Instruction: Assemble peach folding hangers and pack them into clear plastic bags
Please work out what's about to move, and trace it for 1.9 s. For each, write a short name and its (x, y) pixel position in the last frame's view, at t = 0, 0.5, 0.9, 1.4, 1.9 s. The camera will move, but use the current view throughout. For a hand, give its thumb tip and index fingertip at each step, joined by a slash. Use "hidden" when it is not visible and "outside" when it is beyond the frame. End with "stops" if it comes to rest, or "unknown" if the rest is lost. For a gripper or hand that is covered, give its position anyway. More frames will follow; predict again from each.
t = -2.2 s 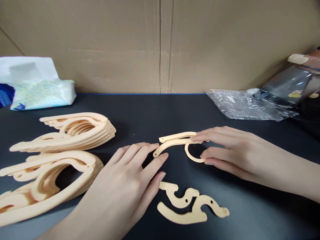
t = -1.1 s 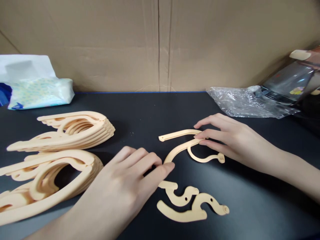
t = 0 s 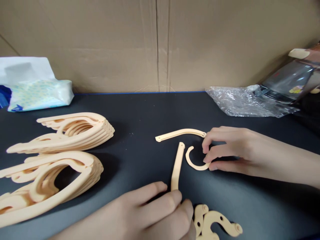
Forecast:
peach hanger hook: (197, 168) (196, 159) (196, 159) (196, 159) (194, 154)
peach curved hanger arm: (170, 170) (156, 171) (150, 161) (149, 159) (145, 157)
peach curved hanger arm: (181, 131) (182, 131) (200, 115) (226, 141) (219, 138)
right hand: (211, 164)/(209, 167) (210, 137)/(200, 136) (209, 139)/(201, 140) (208, 143)/(204, 141) (207, 152)/(209, 160)

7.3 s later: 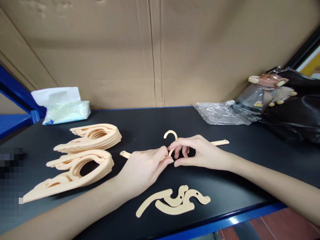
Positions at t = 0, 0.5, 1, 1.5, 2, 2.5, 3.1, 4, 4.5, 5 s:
peach hanger hook: (175, 136) (174, 136) (179, 137) (163, 139) (165, 139) (173, 137) (175, 138) stops
peach curved hanger arm: (142, 159) (143, 159) (141, 159) (142, 158) (142, 159) (143, 159) (151, 161) (153, 154) (153, 155) (157, 173)
left hand: (170, 157)/(162, 164) (169, 157)/(163, 164) (165, 159)/(163, 164) (166, 160)/(165, 159) (168, 162)/(166, 163) (171, 164)/(169, 162) (167, 162)/(167, 163) (167, 160)/(171, 161) (170, 159)/(167, 159) (171, 155)/(174, 156)
right hand: (174, 167)/(167, 153) (168, 163)/(168, 156) (175, 156)/(174, 156) (173, 158)/(170, 158) (176, 159)/(168, 161) (172, 162)/(165, 160) (170, 163)/(172, 158) (170, 161)/(173, 160) (171, 160)/(171, 158) (173, 157)/(177, 158)

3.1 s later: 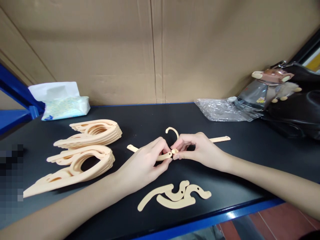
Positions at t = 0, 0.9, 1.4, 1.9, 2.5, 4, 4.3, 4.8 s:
peach hanger hook: (177, 133) (177, 134) (178, 131) (178, 133) (168, 133) (171, 137) stops
peach curved hanger arm: (151, 157) (153, 150) (154, 150) (158, 168) (147, 178) (149, 180) (148, 182) (148, 184)
peach curved hanger arm: (213, 140) (213, 140) (213, 140) (213, 140) (205, 139) (188, 152) stops
left hand: (168, 158)/(168, 158) (168, 156)/(172, 156) (171, 155)/(168, 155) (172, 151)/(174, 152) (171, 152)/(166, 154) (173, 149)/(169, 158) (173, 151)/(170, 159) (174, 155)/(164, 161)
right hand: (171, 158)/(173, 153) (171, 157)/(174, 156) (172, 156)/(172, 154) (174, 153)/(178, 154) (194, 139)/(200, 134) (177, 162)/(183, 158) (176, 164)/(183, 159) (175, 165)/(182, 161)

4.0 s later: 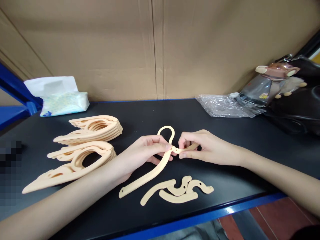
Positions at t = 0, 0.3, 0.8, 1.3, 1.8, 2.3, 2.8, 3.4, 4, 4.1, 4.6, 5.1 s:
peach hanger hook: (173, 133) (174, 133) (172, 133) (171, 133) (187, 116) (190, 116) (188, 115) (191, 117) (196, 115) (196, 117) (198, 116) (194, 119)
peach curved hanger arm: (151, 175) (151, 177) (150, 179) (150, 176) (177, 136) (183, 140) (180, 142) (179, 143) (186, 134) (185, 135) (185, 139) (183, 141)
peach curved hanger arm: (191, 147) (192, 147) (192, 148) (190, 151) (203, 125) (207, 128) (212, 129) (213, 130) (219, 129) (219, 130) (220, 132) (217, 133)
peach notched hanger end piece: (169, 185) (169, 185) (169, 185) (169, 185) (169, 185) (169, 185) (170, 184) (170, 171) (152, 145) (151, 144) (152, 145) (148, 149)
left hand: (175, 145)/(171, 153) (176, 147)/(172, 155) (177, 151)/(167, 156) (176, 150)/(168, 155) (169, 144)/(169, 142) (168, 148)/(172, 149) (186, 193)/(179, 176) (175, 169)/(173, 168) (166, 144)/(165, 140) (166, 144)/(165, 139) (169, 145)/(166, 146) (173, 148)/(164, 148)
right hand: (180, 157)/(185, 154) (179, 159)/(186, 155) (177, 160)/(184, 157) (176, 158)/(180, 153) (190, 125)/(194, 128) (193, 126)/(201, 129) (185, 142)/(180, 135) (180, 146)/(174, 143) (182, 137)/(181, 138) (181, 139)/(180, 139) (179, 144)/(181, 143) (176, 147)/(180, 146)

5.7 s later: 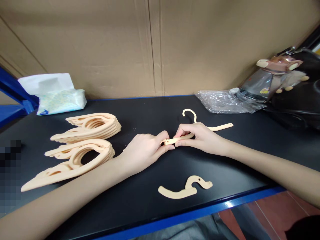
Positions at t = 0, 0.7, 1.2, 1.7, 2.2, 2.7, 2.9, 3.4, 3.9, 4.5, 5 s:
peach hanger hook: (194, 113) (188, 117) (189, 117) (185, 115) (187, 115) (168, 116) (171, 121) (169, 130) (170, 130) hidden hidden
peach curved hanger arm: (182, 138) (182, 139) (182, 139) (180, 141) (177, 138) (162, 138) (163, 136) (154, 137) (149, 131) (144, 131) (140, 130)
peach curved hanger arm: (215, 129) (210, 123) (210, 123) (201, 125) (202, 126) (192, 130) (191, 133) (176, 142) (175, 137) (171, 145) (163, 147)
peach notched hanger end piece: (145, 145) (145, 143) (148, 137) (147, 146) (142, 138) (140, 138) (139, 131) (160, 121) (161, 119) (158, 122) (157, 122)
peach notched hanger end piece: (189, 189) (189, 189) (189, 189) (189, 189) (189, 189) (189, 189) (189, 190) (192, 151) (204, 145) (203, 135) (199, 140)
left hand: (172, 145)/(163, 146) (171, 145)/(169, 134) (168, 145)/(172, 136) (157, 138)/(164, 146) (161, 143)/(153, 128) (154, 142)/(169, 131) (149, 138)/(162, 133) (159, 140)/(158, 138) (156, 142)/(166, 141) (174, 152)/(179, 144) (173, 150)/(173, 147)
right hand: (175, 144)/(179, 143) (174, 146)/(175, 144) (176, 145)/(177, 143) (189, 136)/(189, 128) (187, 130)/(188, 129) (184, 142)/(187, 137) (202, 197)/(192, 184) (192, 140)/(184, 144) (194, 136)/(187, 143) (190, 135)/(196, 135) (193, 144)/(196, 145)

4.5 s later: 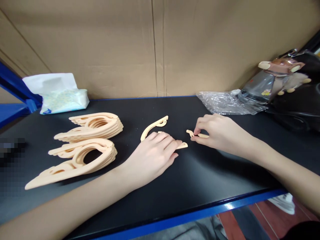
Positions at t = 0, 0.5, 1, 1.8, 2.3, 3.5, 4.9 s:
peach curved hanger arm: (146, 131) (142, 130) (143, 125) (142, 124) (141, 123) (140, 124) (138, 123)
peach curved hanger arm: (173, 146) (165, 147) (157, 141) (155, 142) stops
peach notched hanger end piece: (160, 122) (159, 122) (160, 117) (157, 116) (154, 115) (153, 115) (148, 114)
peach notched hanger end piece: (204, 136) (200, 140) (198, 139) (196, 143) (195, 143) (194, 146) (195, 148)
left hand: (176, 153)/(181, 145) (174, 150)/(175, 148) (173, 145)/(176, 145) (173, 145)/(178, 143) (173, 146)/(179, 142) (172, 144)/(178, 143) (173, 144)/(177, 137)
right hand: (191, 136)/(198, 136) (195, 145)/(198, 146) (192, 146)/(192, 147) (187, 147)/(188, 149) (183, 147)/(185, 149) (182, 147)/(186, 152) (181, 145)/(176, 142)

